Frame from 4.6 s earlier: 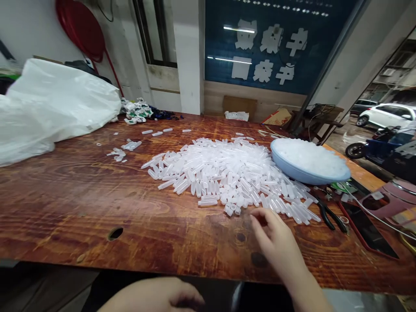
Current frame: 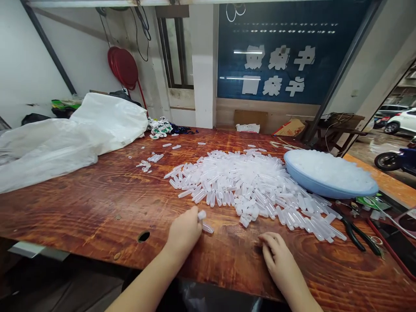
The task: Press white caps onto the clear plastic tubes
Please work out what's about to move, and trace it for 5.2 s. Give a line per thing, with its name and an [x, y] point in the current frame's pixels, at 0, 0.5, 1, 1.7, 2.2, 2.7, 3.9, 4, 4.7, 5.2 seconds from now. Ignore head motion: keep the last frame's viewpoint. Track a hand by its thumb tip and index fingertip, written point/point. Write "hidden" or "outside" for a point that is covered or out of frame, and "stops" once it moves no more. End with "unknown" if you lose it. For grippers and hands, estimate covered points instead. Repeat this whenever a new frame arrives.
clear plastic tube: [198, 218] [206, 240] [216, 266] [222, 284] [215, 304] outside hidden hidden hidden hidden
small white cap: [202, 215] [218, 232] [222, 269] [226, 286] [214, 310] outside hidden hidden hidden hidden
clear plastic tube: [207, 228] [217, 242] [227, 256] [233, 275] [227, 302] outside hidden hidden hidden hidden
small white cap: hidden [252, 249] [237, 249] [242, 276] [239, 299] outside hidden hidden hidden hidden
small white cap: hidden hidden hidden hidden hidden hidden [250, 233] [254, 237] [233, 268] [232, 265]
left hand: [199, 219]/[199, 221] [219, 235]/[212, 237] [209, 268]/[223, 252] [215, 285]/[232, 271] outside/[230, 304] outside [186, 196]/[188, 195] [186, 195]/[188, 196] [225, 249]/[217, 252] [223, 248]/[220, 259]
right hand: [264, 244]/[256, 239] [252, 252]/[247, 244] [239, 253]/[233, 246] [246, 270]/[241, 275] [236, 303]/[238, 310] [237, 300]/[238, 298] [248, 235]/[250, 233] [251, 238]/[253, 235] [239, 274]/[230, 265] [236, 269]/[233, 261]

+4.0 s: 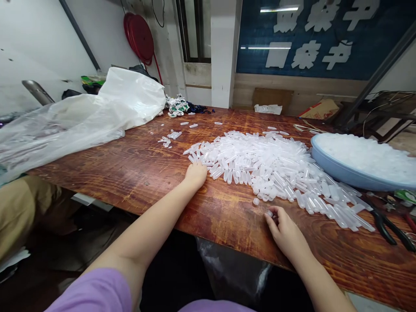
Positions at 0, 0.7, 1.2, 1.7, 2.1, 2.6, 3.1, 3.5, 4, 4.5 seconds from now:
clear plastic tube: hidden [236, 226] [237, 228] [234, 229] [230, 249] hidden hidden hidden hidden hidden
small white cap: [269, 214] [250, 236] [249, 233] [247, 234] [241, 257] hidden hidden hidden hidden hidden
clear plastic tube: hidden hidden hidden hidden hidden hidden hidden [211, 196] [235, 241] [239, 240]
small white cap: [256, 201] [256, 201] [256, 201] [256, 201] [256, 201] [257, 206] [262, 220] [260, 228] [240, 240] [246, 240]
left hand: [204, 170]/[205, 171] [243, 219]/[234, 221] [241, 218]/[237, 227] [241, 223]/[236, 230] [237, 246]/[232, 247] [223, 249]/[233, 251] [211, 173]/[212, 176] [211, 198]/[212, 198] [235, 246]/[241, 239] [237, 244]/[240, 236]
right hand: [267, 215]/[268, 212] [255, 242]/[247, 233] [253, 237]/[249, 230] [248, 238]/[246, 236] [242, 228]/[245, 242] [253, 206]/[256, 206] [261, 223]/[258, 217] [260, 234]/[256, 225] [250, 249]/[239, 240] [247, 246]/[241, 236]

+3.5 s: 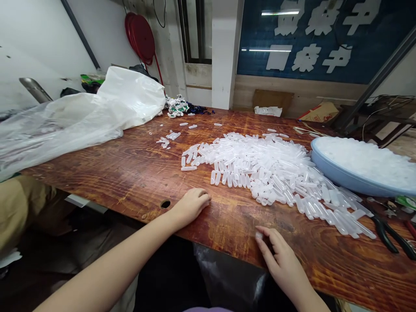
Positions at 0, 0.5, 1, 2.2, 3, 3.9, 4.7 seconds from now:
clear plastic tube: [209, 200] [232, 248] [236, 246] hidden hidden hidden hidden
small white cap: [259, 235] [237, 248] [243, 247] hidden hidden hidden hidden
clear plastic tube: hidden hidden hidden hidden [229, 217] [238, 260] hidden
small white cap: hidden hidden hidden hidden [255, 235] [249, 261] hidden
left hand: [209, 202]/[210, 202] [233, 254]/[239, 246] [235, 251]/[238, 243] [236, 280]/[230, 276] [224, 219]/[226, 216] [235, 265]/[241, 262] unknown
right hand: [259, 240]/[254, 232] [248, 257]/[237, 248] [245, 254]/[239, 243] [273, 198]/[276, 195] [256, 242]/[252, 234] [253, 262]/[247, 263] [272, 203]/[274, 196]

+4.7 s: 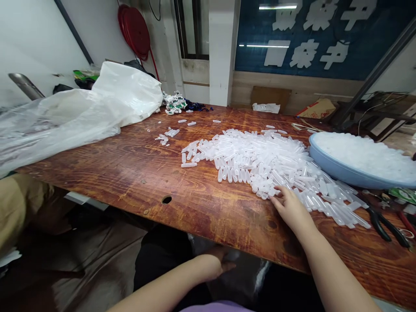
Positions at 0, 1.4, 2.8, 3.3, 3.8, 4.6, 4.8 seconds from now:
clear plastic tube: [188, 165] [242, 242] hidden hidden hidden hidden hidden
clear plastic tube: [184, 158] [184, 158] [184, 158] [184, 158] [202, 177] [258, 236] [257, 241]
small white cap: hidden hidden hidden [288, 214] [287, 228] [268, 248] [267, 249]
right hand: [272, 196]/[274, 189] [253, 246]/[249, 247] [284, 202]/[282, 195] [282, 211]/[287, 212] [284, 231]/[280, 223] [265, 253]/[261, 245] [269, 239]/[268, 259]

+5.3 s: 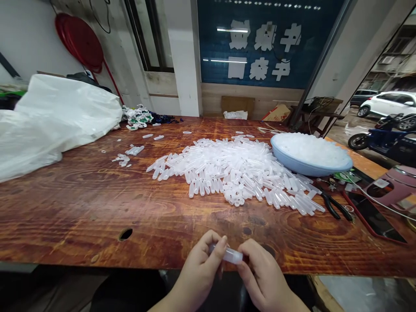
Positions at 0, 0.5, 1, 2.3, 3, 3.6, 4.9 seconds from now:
small white cap: [238, 258] [224, 303] hidden hidden hidden hidden hidden
small white cap: hidden hidden [256, 209] [219, 250] [217, 250] [216, 251] hidden
small white cap: hidden hidden hidden [208, 205] [208, 205] [208, 205] [221, 237]
left hand: [229, 242]/[224, 257] [221, 297]/[222, 304] [210, 307]/[216, 293] [213, 257]/[217, 244] [213, 257]/[218, 233] [210, 259]/[212, 237] [189, 194]/[181, 202]
right hand: [238, 263]/[238, 267] [254, 204]/[251, 197] [254, 210]/[255, 209] [219, 256]/[214, 249] [219, 249]/[220, 258] [213, 227]/[214, 243] [223, 239]/[223, 235]

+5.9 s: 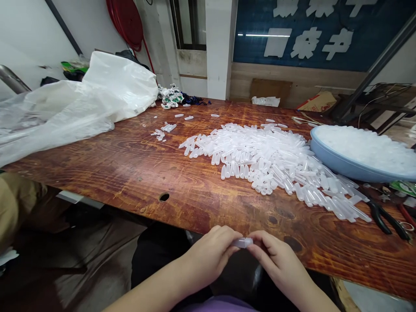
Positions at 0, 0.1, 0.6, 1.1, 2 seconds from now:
clear plastic tube: [239, 243] [238, 243] [238, 258] hidden hidden
small white cap: [249, 243] [249, 243] [247, 259] hidden hidden
left hand: [235, 248]/[241, 245] [235, 249]/[241, 245] [238, 265]/[241, 266] [234, 269]/[229, 262] [217, 192]/[216, 193]
right hand: [251, 245]/[247, 245] [251, 246]/[246, 237] [244, 256]/[258, 272] [272, 197]/[270, 191] [273, 230]/[269, 221]

